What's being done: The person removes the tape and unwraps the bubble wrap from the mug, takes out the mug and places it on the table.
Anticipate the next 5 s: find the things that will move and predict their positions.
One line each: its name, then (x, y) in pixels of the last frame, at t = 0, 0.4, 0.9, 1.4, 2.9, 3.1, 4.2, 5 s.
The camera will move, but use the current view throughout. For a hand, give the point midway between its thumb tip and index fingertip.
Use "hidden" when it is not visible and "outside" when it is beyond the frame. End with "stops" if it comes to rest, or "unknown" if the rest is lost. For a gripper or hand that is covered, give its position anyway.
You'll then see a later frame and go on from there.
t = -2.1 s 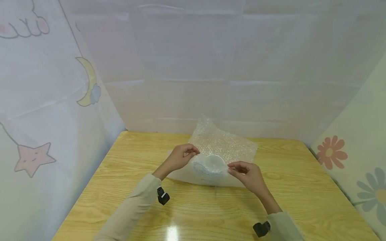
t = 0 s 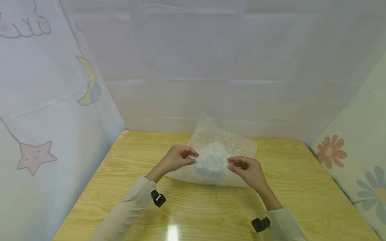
clear bubble wrap sheet: (213, 162) (214, 162) (214, 162) (214, 162) (213, 165) (213, 167) (210, 175) (208, 179)
left hand: (202, 159) (200, 159) (199, 163) (197, 166) (191, 188) (189, 192) (182, 191) (179, 202)
right hand: (233, 165) (235, 163) (235, 165) (238, 170) (236, 194) (238, 193) (235, 194) (236, 200)

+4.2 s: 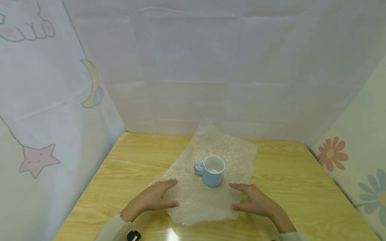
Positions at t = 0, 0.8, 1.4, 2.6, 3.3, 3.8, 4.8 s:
left hand: (181, 193) (178, 204) unknown
right hand: (234, 197) (235, 202) (235, 206) (235, 191) unknown

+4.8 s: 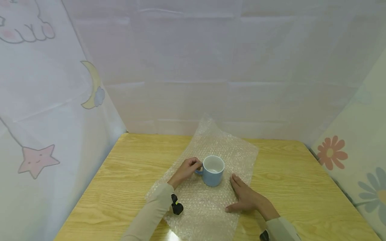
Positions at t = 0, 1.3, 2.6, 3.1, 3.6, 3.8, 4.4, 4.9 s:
blue mug with white interior: (212, 171) (213, 171) (203, 167) (195, 161) (185, 155) (180, 153) (168, 148) (161, 148)
left hand: (205, 166) (203, 168) (195, 164) (186, 158) (175, 153) (170, 151) (159, 148) (151, 149)

